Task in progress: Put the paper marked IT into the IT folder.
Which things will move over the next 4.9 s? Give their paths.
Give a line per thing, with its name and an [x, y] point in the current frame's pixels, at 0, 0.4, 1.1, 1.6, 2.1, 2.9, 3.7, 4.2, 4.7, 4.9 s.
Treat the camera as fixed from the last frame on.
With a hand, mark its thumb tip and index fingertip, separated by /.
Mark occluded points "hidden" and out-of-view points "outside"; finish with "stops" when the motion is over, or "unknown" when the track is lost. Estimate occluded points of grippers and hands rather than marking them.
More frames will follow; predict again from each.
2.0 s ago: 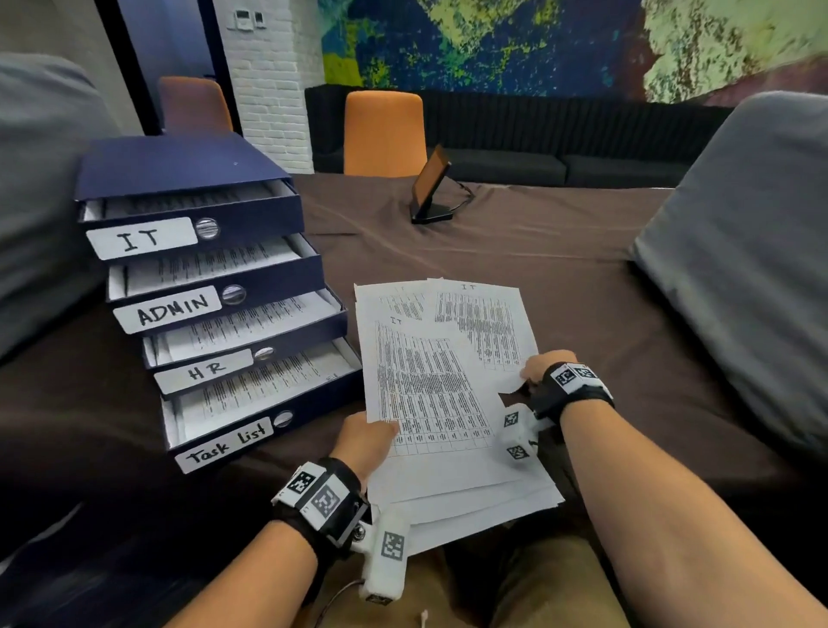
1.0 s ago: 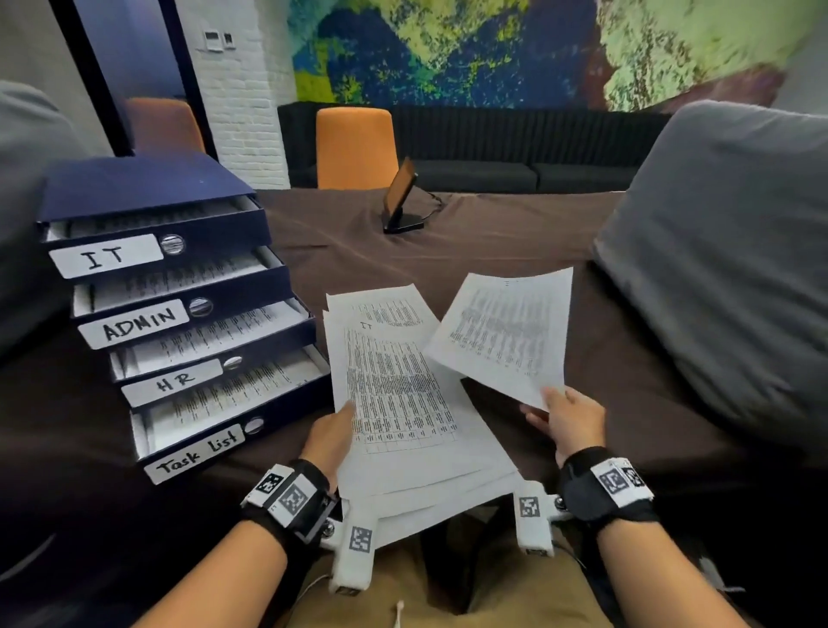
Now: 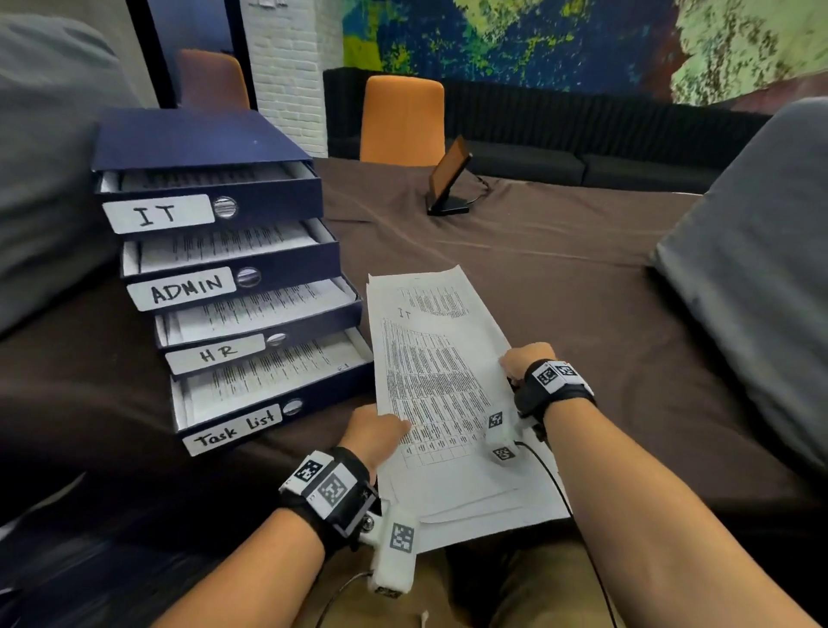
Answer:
stack of printed papers marked IT: [446, 408] [456, 420] [447, 445] [473, 429] [530, 351] [553, 308] [566, 301] [553, 323] [504, 298] [493, 308]
single printed sheet marked IT: [440, 395] [448, 405] [423, 417] hidden hidden hidden hidden hidden hidden hidden
single printed sheet marked IT: [446, 311] [553, 377] [540, 393] [504, 418] hidden hidden hidden hidden hidden hidden
left hand: [405, 428]/[411, 416] [403, 431]/[415, 420] [392, 367]/[411, 391] [414, 427]/[415, 415] [439, 380]/[447, 363] [488, 257]/[484, 240] [504, 218]/[517, 228] [503, 258]/[508, 247] [438, 252]/[435, 243] [430, 268]/[422, 264]
right hand: [497, 372]/[505, 365] [612, 431]/[607, 426] [548, 435]/[535, 440] [536, 476]/[549, 491] [559, 384]/[547, 371] [575, 289]/[582, 269] [596, 256]/[588, 256] [575, 305]/[574, 284] [575, 382]/[561, 374] [550, 372]/[533, 355]

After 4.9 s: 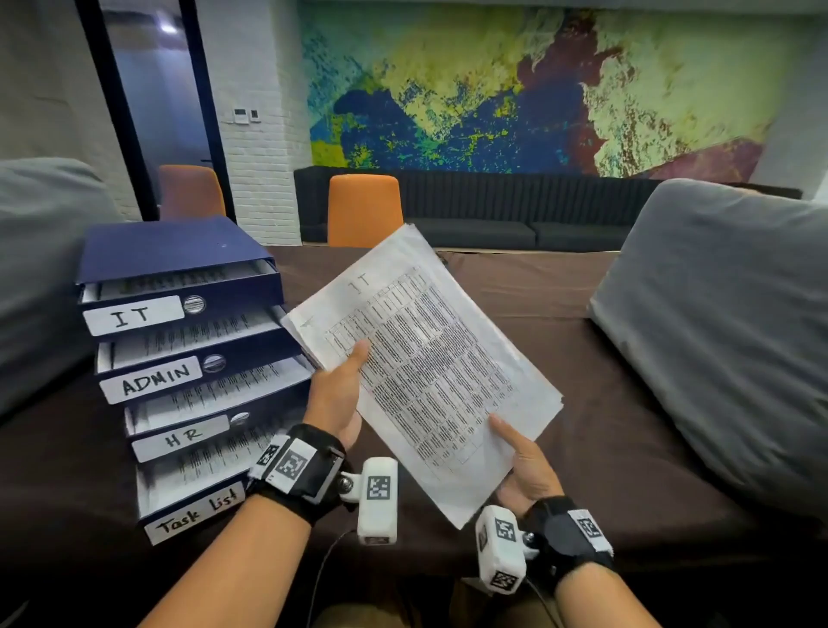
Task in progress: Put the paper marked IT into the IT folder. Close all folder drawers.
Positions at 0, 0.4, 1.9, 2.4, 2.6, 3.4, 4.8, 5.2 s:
stack of printed papers marked IT: [422, 369] [392, 358] [229, 274] [149, 283] [149, 283] [149, 283] hidden hidden
blue drawer labeled IT: [181, 298] [181, 298] [181, 298] [181, 298] [181, 298] [197, 291] stops
blue drawer labeled ADMIN: [197, 352] [197, 352] [197, 352] [197, 352] [197, 352] [197, 352] [191, 338] [191, 323]
left hand: [370, 340]/[367, 337] [327, 333]/[329, 330] [77, 262]/[193, 248] [142, 272]/[178, 305] [201, 290]/[214, 290] [205, 295]/[195, 258] [170, 270]/[181, 256] [163, 273]/[176, 261]
right hand: [484, 420]/[472, 407] [460, 401]/[456, 383] [368, 256]/[341, 247] [262, 279]/[267, 296] [275, 303]/[283, 319] [271, 332]/[274, 340] [203, 360]/[215, 345] [196, 323]/[201, 312]

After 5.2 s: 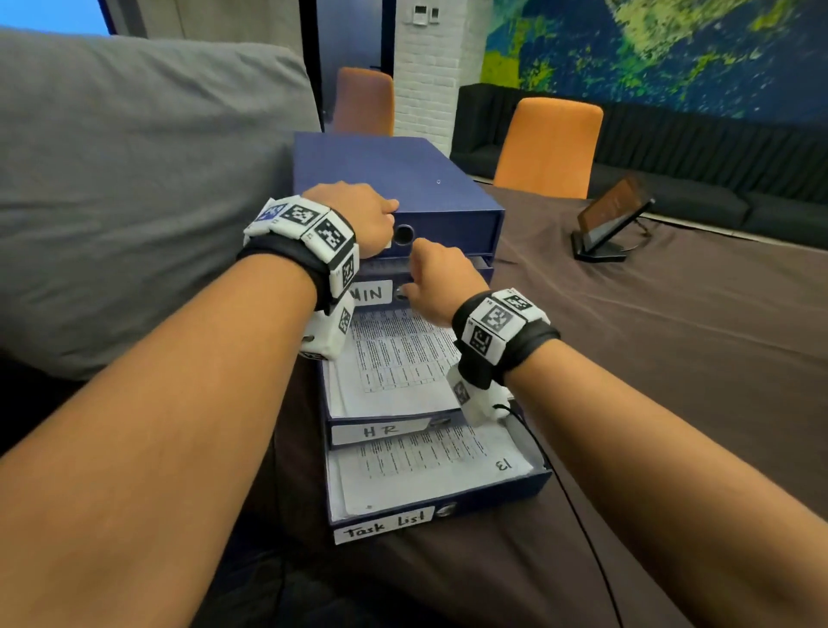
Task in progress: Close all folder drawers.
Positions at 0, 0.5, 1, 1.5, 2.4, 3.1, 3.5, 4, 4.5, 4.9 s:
blue drawer labeled HR: [404, 375] [404, 375] [401, 341] [393, 319] [399, 315] stops
blue drawer labeled Task list: [430, 473] [430, 473] [430, 473] [430, 473] [430, 473] [421, 426] [420, 424] [405, 395] [405, 360] [397, 355]
left hand: [384, 213]/[395, 197] [381, 250]/[392, 195] [378, 257]/[391, 195] [380, 258]/[393, 197] [380, 264]/[392, 199] [398, 227]/[394, 202] [396, 220]/[397, 207] [394, 219]/[402, 197] [399, 207]/[401, 199] [405, 225]/[407, 197]
right hand: [405, 285]/[414, 271] [407, 371]/[428, 360] [410, 357]/[420, 355] [401, 320]/[416, 330] [408, 396]/[420, 391] [407, 510]/[429, 512] [408, 493]/[424, 493] [382, 441]/[404, 439] [377, 375]/[395, 364] [396, 378]/[406, 375]

